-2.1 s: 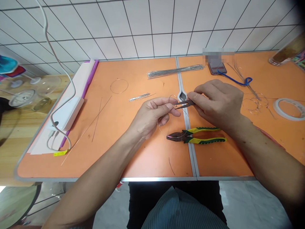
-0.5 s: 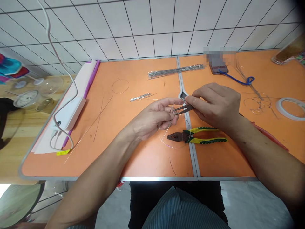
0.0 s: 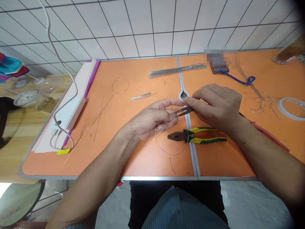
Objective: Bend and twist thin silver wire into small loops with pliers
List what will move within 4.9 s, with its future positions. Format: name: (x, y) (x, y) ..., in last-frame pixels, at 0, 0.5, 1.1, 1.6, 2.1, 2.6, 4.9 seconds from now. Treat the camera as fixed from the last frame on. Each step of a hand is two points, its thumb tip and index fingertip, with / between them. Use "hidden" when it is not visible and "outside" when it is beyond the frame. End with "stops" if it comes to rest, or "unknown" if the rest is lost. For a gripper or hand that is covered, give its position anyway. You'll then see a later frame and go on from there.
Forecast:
left hand: (172, 121)/(184, 106) (173, 122)/(183, 110) (171, 124)/(182, 111) (171, 123)/(181, 110) (171, 124)/(181, 111) (173, 121)/(180, 109) (173, 121)/(178, 106)

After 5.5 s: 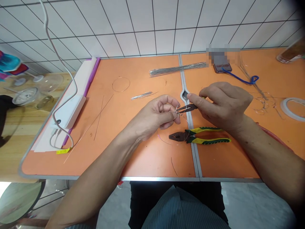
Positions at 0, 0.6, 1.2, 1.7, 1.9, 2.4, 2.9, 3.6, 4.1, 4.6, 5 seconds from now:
yellow-handled needle-nose pliers: (194, 106) (198, 99) (197, 100) (195, 103) (195, 103) (196, 103) (195, 103) (195, 105) (194, 106) (187, 112) (186, 111)
looped thin silver wire: (177, 113) (177, 111) (179, 108) (179, 107) (179, 107) (180, 107) (178, 108) (178, 108) (179, 107) (170, 103) (173, 102)
left hand: (181, 117)/(178, 108) (179, 112)/(177, 105) (184, 110)/(179, 110) (184, 109)/(178, 109) (183, 110)/(178, 109) (182, 108)/(178, 111) (181, 106)/(179, 107) (181, 105)/(178, 109) (183, 107)/(179, 109) (176, 95)/(170, 100) (177, 97)/(172, 100)
right hand: (197, 97)/(187, 97) (183, 100)/(188, 108) (185, 101)/(189, 110) (182, 106)/(184, 110) (182, 107)/(184, 110) (182, 107)/(185, 110) (182, 107)/(183, 111) (184, 106)/(186, 111) (182, 105)/(185, 110) (173, 114)/(181, 115) (175, 114)/(181, 115)

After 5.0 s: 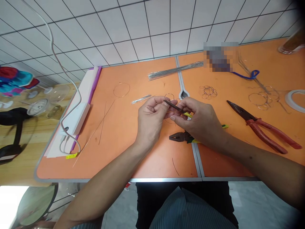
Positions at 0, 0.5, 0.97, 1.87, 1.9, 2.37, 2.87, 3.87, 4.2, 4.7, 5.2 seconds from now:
yellow-handled needle-nose pliers: (184, 112) (187, 108) (187, 108) (192, 98) (192, 97) (187, 109) (186, 111) (186, 111) (186, 112) (185, 111) (185, 103)
left hand: (173, 99)/(169, 102) (173, 97)/(167, 102) (171, 98)/(166, 102) (166, 100)/(163, 103) (166, 100)/(163, 103) (166, 99)/(162, 101) (168, 100)/(164, 103) (165, 103)/(164, 103) (167, 104)/(165, 104) (168, 103)/(165, 103) (168, 102)/(163, 102)
right hand: (173, 115)/(179, 115) (178, 113)/(172, 111) (177, 113)/(175, 113) (185, 101)/(180, 100) (185, 102)/(179, 100) (182, 111)/(193, 119) (181, 114)/(193, 121) (180, 113)/(193, 122) (179, 113)/(193, 122) (181, 113)/(194, 121) (175, 114)/(182, 113)

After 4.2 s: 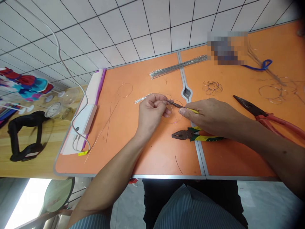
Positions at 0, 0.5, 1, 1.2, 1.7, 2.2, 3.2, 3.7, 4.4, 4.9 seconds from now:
yellow-handled needle-nose pliers: (188, 109) (188, 108) (187, 100) (187, 100) (188, 99) (188, 99) (188, 100) (189, 99) (186, 107) (182, 111)
left hand: (168, 102)/(166, 102) (169, 101)/(166, 101) (169, 100)/(164, 100) (172, 99)/(166, 101) (173, 101)/(169, 101) (176, 102)/(174, 105) (175, 101)/(173, 106) (174, 102)/(172, 106) (173, 100)/(169, 107) (174, 100)/(169, 107)
right hand: (181, 111)/(196, 120) (183, 111)/(197, 119) (177, 112)/(184, 110) (176, 112)/(183, 110) (182, 109)/(180, 108) unknown

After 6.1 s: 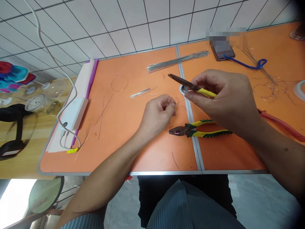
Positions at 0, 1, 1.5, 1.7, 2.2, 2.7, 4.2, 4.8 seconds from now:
yellow-handled needle-nose pliers: (199, 90) (203, 82) (198, 87) (209, 73) (186, 96) (185, 99) (188, 99) (190, 96)
looped thin silver wire: (177, 103) (180, 104) (182, 109) (176, 102) (162, 91) (164, 94) stops
left hand: (175, 105)/(175, 109) (178, 105)/(177, 103) (184, 111)/(178, 111) (181, 101)/(171, 105) (161, 84)/(158, 88) (160, 88)/(163, 89) (167, 87)/(165, 92) (166, 89)/(163, 93)
right hand: (187, 93)/(187, 92) (192, 88)/(192, 88) (185, 90)/(187, 92) (193, 75)/(193, 89) (182, 98)/(184, 102) (180, 99)/(182, 99) (185, 95)/(187, 97) (189, 93)/(186, 94)

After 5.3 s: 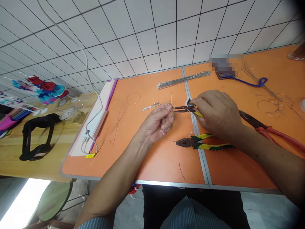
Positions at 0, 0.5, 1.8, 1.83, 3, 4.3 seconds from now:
yellow-handled needle-nose pliers: (193, 111) (195, 111) (189, 120) (189, 120) stops
looped thin silver wire: (173, 110) (174, 111) (173, 111) (173, 111) (175, 117) (176, 117)
left hand: (174, 104)/(169, 111) (176, 104)/(170, 112) (173, 102)/(170, 111) (174, 102)/(169, 112) (181, 107)/(171, 115) (185, 110)/(171, 117)
right hand: (198, 107)/(193, 108) (191, 109)/(197, 109) (186, 124)/(188, 133) (186, 124)/(188, 133) (189, 124)/(195, 136) (184, 120)/(196, 132)

